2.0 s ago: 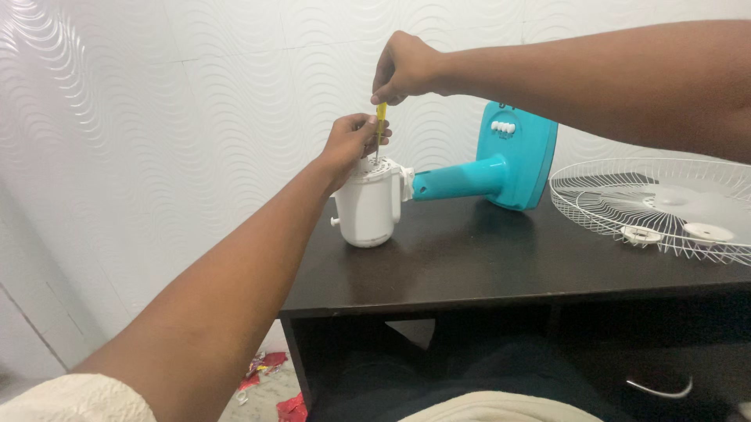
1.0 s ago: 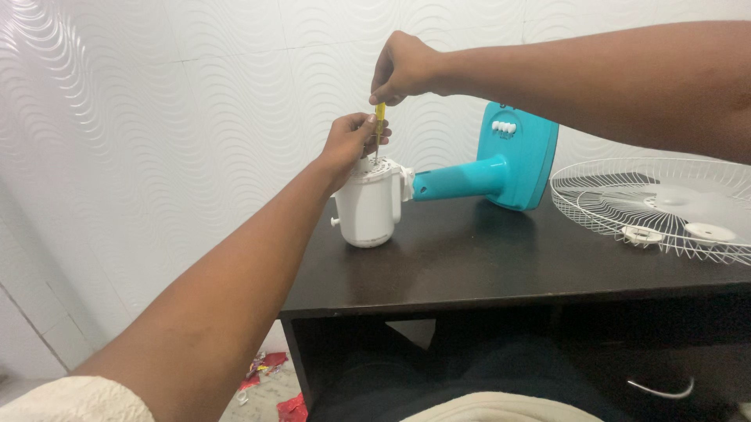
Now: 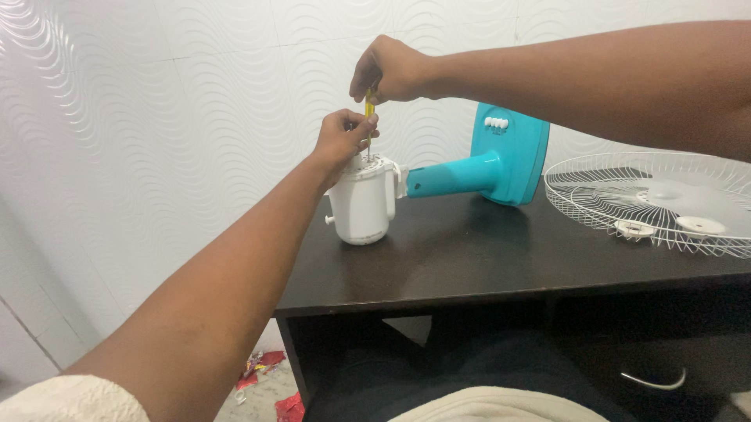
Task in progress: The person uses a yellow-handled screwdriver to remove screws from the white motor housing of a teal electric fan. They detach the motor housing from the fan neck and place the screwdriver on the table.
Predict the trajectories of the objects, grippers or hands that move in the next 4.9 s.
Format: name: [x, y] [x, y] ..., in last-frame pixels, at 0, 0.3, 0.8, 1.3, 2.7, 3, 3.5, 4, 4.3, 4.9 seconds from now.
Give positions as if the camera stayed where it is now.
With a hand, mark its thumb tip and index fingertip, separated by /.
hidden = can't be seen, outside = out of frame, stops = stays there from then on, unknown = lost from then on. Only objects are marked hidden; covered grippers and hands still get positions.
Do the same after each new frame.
right hand: [375, 100]/[355, 94] [361, 89]/[370, 85] [374, 90]/[377, 86] [378, 91]/[372, 83] [365, 93]/[375, 89] [365, 99]/[361, 90] [365, 91]/[359, 85] [362, 93]/[372, 92] [367, 92]/[365, 92] [364, 93]/[361, 91]

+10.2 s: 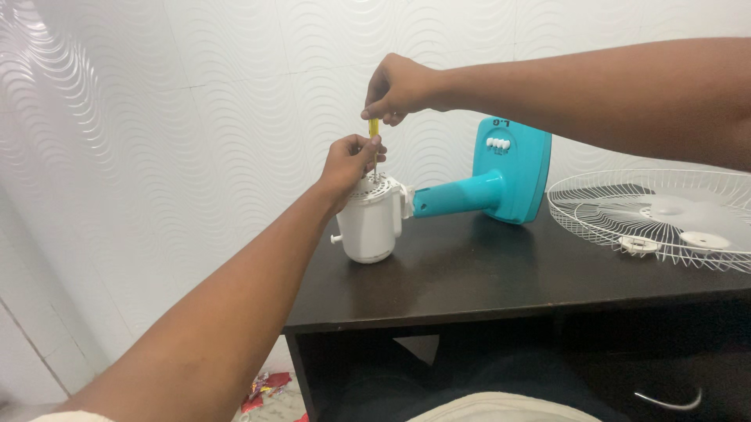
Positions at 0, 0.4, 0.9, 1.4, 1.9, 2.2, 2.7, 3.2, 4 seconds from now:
yellow-handled screwdriver: [374, 135] [374, 133] [375, 134] [373, 135] [372, 135] [373, 135] [370, 134] [369, 137] [387, 159]
left hand: [378, 136]/[381, 151] [374, 135]/[384, 150] [374, 141]/[385, 146] [371, 134]/[383, 144] [375, 134]/[378, 145] [377, 140]/[377, 149] [376, 137]/[376, 149] [372, 137]/[375, 147] [383, 198]/[333, 168]
right hand: [372, 115]/[375, 111] [375, 118]/[361, 110] [380, 121]/[362, 113] [377, 120]/[362, 111] [371, 120]/[366, 115] [364, 116]/[374, 109] [367, 115]/[381, 113] [367, 117]/[374, 114] [390, 147]/[395, 155]

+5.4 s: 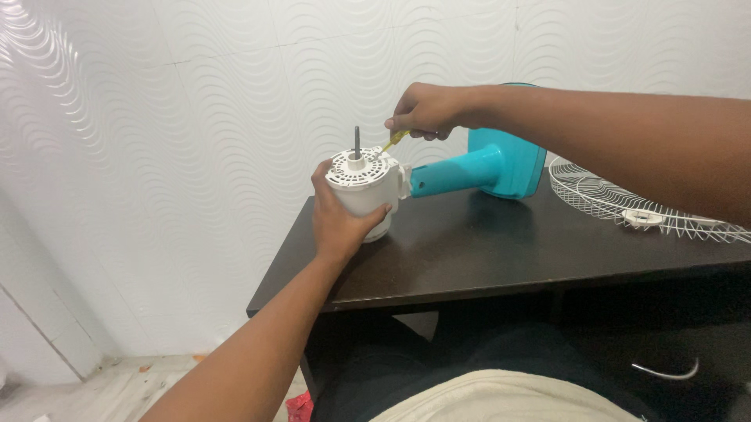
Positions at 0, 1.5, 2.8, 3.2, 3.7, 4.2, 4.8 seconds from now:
yellow-handled screwdriver: [394, 140] [377, 142] [381, 107] [366, 109] [365, 114] [361, 116] [359, 111]
left hand: [388, 207]/[329, 161] [390, 208]/[332, 160] [387, 205]/[322, 157] [386, 204]/[322, 157] [385, 204]/[322, 157] [352, 171]/[326, 157] [358, 100]/[363, 103]
right hand: [389, 125]/[402, 141] [378, 164]/[377, 152] [375, 97]/[380, 80] [368, 99]/[367, 76] [367, 103]/[363, 82] [355, 92]/[356, 87] [356, 89]/[355, 84]

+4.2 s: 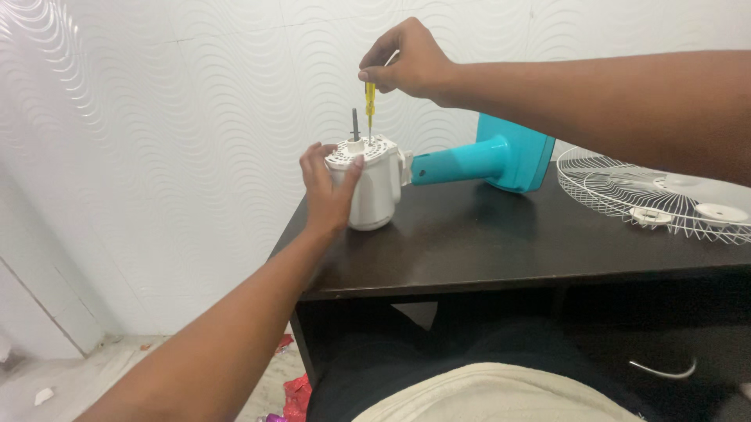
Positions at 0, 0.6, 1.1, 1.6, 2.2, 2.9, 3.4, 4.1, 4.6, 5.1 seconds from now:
yellow-handled screwdriver: [370, 102] [368, 96] [369, 95] [366, 97] [366, 95] [362, 95] [361, 96] [343, 94] [332, 95] [329, 89]
small metal screw: hidden hidden hidden hidden hidden hidden hidden [370, 143] [369, 142] [401, 99]
left hand: [359, 158]/[333, 143] [367, 84]/[372, 89] [380, 89]/[369, 97] [364, 88]/[376, 93] [366, 91]/[373, 97] [371, 93]/[370, 101] [371, 94]/[373, 101] [349, 90]/[360, 95] [335, 87]/[349, 91] [333, 82]/[347, 86]
right hand: [365, 77]/[366, 71] [366, 73]/[365, 68] [368, 70]/[372, 65] [368, 71]/[364, 60] [364, 68]/[366, 53] [362, 72]/[353, 65] [362, 75]/[351, 68] [377, 145]/[372, 141] [377, 146]/[376, 142] [409, 93]/[410, 97]

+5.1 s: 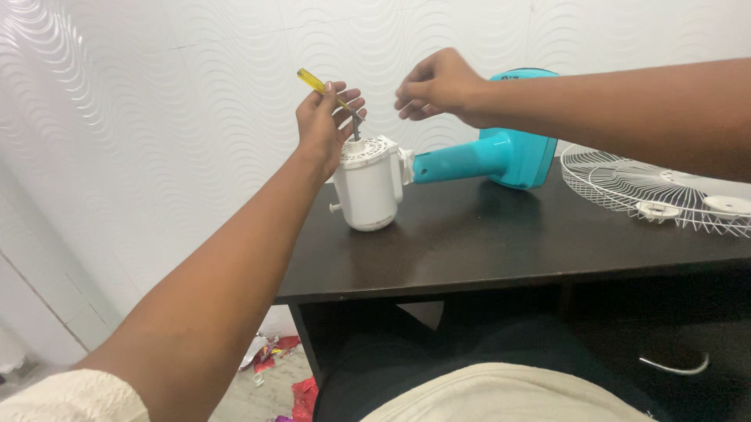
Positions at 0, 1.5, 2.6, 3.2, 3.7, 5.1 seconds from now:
yellow-handled screwdriver: [325, 91] [490, 213] [485, 196] [492, 188] [496, 176] [444, 166]
left hand: [328, 84]/[343, 88] [486, 220]/[486, 210] [466, 202]/[457, 171] [383, 178]/[335, 148] [392, 189]/[335, 141] [401, 203]/[352, 145]
right hand: [405, 93]/[406, 97] [615, 191]/[610, 186] [491, 190]/[487, 192] [499, 185]/[502, 185] [504, 180]/[496, 184] [448, 180]/[443, 147]

